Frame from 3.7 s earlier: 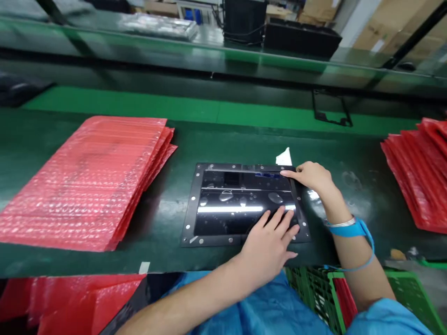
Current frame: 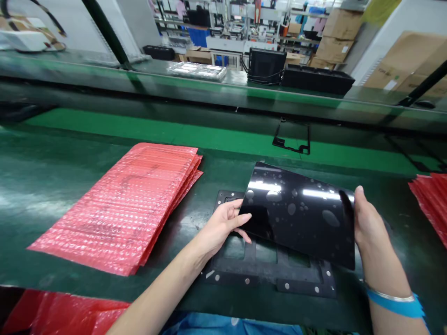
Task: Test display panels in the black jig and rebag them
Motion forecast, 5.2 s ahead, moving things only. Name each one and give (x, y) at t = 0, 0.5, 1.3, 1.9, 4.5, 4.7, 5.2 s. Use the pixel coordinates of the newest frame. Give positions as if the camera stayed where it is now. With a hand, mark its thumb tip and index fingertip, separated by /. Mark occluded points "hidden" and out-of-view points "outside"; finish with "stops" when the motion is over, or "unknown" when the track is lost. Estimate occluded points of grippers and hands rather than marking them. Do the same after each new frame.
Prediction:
black display panel: (299, 214) (197, 126) (143, 143) stops
black display panel: hidden hidden hidden hidden (117, 197) (164, 225) (239, 240)
thin black plastic frame: (292, 136) (280, 134) (271, 133) (272, 195) (275, 250) stops
left hand: (259, 218)/(260, 211) (177, 180)/(201, 169) (211, 196)/(228, 201) (153, 205)/(156, 188) (67, 206)/(48, 220) (119, 246)/(101, 240) (208, 258)/(193, 251)
right hand: (352, 186)/(341, 204) (280, 146)/(285, 152) (253, 144)/(260, 139) (315, 238)/(299, 214) unknown

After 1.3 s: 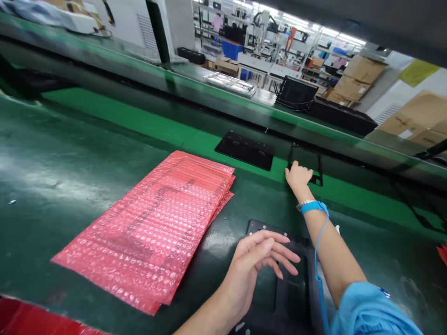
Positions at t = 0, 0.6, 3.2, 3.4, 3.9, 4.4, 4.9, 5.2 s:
black display panel: hidden hidden (173, 216) (229, 266) (301, 297) (307, 292) (286, 290) (315, 299)
thin black plastic frame: (306, 163) (313, 237) (316, 304) stops
left hand: (278, 240)/(290, 247) (214, 236)/(214, 214) (130, 222)/(109, 235) (197, 295)/(167, 275) (285, 325)/(257, 305) (298, 323)/(269, 301) (268, 295)/(246, 258) (300, 305)/(272, 256)
right hand: (284, 169)/(292, 165) (360, 298)/(343, 265) unknown

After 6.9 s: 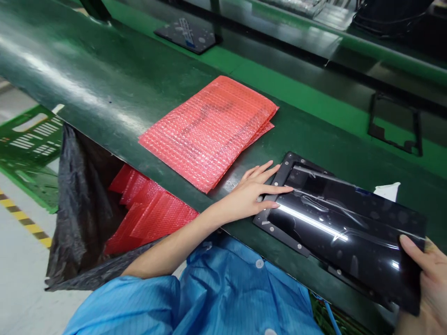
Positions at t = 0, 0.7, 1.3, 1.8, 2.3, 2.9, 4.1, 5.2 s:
black display panel: (349, 233) (337, 220) (322, 208) (331, 213) (379, 220) (382, 197) (404, 123) (406, 105)
thin black plastic frame: (395, 124) (395, 124) (395, 124) (395, 124) (395, 124) (395, 124) (318, 75) (389, 131)
left hand: (278, 207)/(291, 190) (281, 202)/(291, 193) (362, 297)/(371, 274) (353, 208)/(353, 189) (347, 155)/(348, 149) (331, 128)/(306, 146) (320, 102)/(318, 93) (399, 181)/(415, 172)

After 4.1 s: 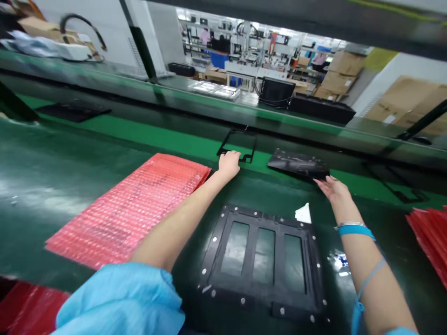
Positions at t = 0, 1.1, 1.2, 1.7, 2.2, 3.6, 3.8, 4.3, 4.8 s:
black display panel: (299, 165) (273, 169) stops
black display panel: hidden hidden hidden (177, 180) (177, 180) (142, 205) (137, 229) (224, 247) (214, 237)
thin black plastic frame: (237, 145) (276, 182) (276, 186) (277, 272) (276, 271) (268, 262) stops
red bubble wrap bag: (129, 209) (129, 209) (129, 209) (98, 246) outside outside outside hidden hidden
left hand: (243, 162)/(241, 156) (292, 217)/(296, 208) (293, 226)/(302, 213) (111, 226)/(110, 229) (101, 303)/(90, 301) (126, 192)/(113, 199) (117, 227)/(95, 216) (205, 259)/(188, 236) (204, 244)/(191, 220)
right hand: (324, 168)/(322, 169) (289, 194)/(285, 190) (292, 197)/(288, 193) (319, 252)/(309, 250) (300, 240)/(307, 251) (311, 244)/(322, 266) (280, 259)/(278, 260) (276, 251)/(273, 246) (329, 251)/(326, 254)

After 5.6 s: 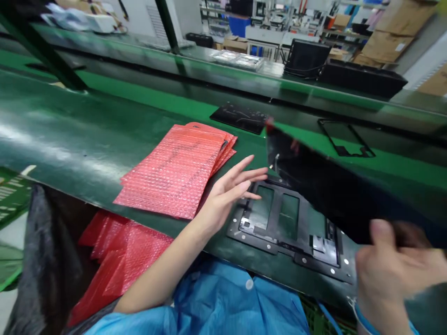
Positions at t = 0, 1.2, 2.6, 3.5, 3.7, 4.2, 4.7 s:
black display panel: hidden (311, 226) (286, 217) (283, 205) (291, 210) (315, 206) (314, 183)
left hand: (254, 184)/(257, 159) (254, 216)/(255, 187) (262, 217)/(264, 199) (304, 198)/(304, 184) (308, 187)/(307, 179) (274, 159)/(262, 167) (251, 153)/(248, 153)

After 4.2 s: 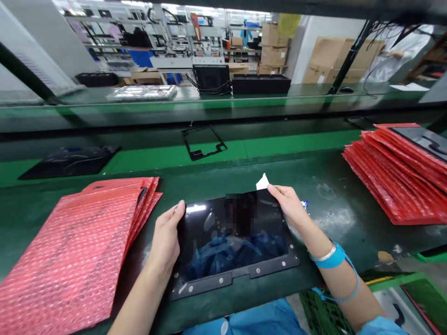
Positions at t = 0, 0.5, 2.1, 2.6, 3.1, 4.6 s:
black display panel: (234, 233) (223, 223) hidden (222, 147) stops
thin black plastic frame: (204, 142) (204, 142) (204, 142) (194, 125) (185, 107) (260, 236)
red bubble wrap bag: (66, 256) (66, 256) (66, 256) (66, 256) (66, 256) outside
left hand: (189, 202)/(188, 210) (170, 202)/(167, 204) unknown
right hand: (267, 185)/(275, 200) (262, 194)/(280, 209) (281, 187)/(278, 179) (276, 188)/(264, 184) (274, 189)/(262, 184) (280, 220)/(281, 224)

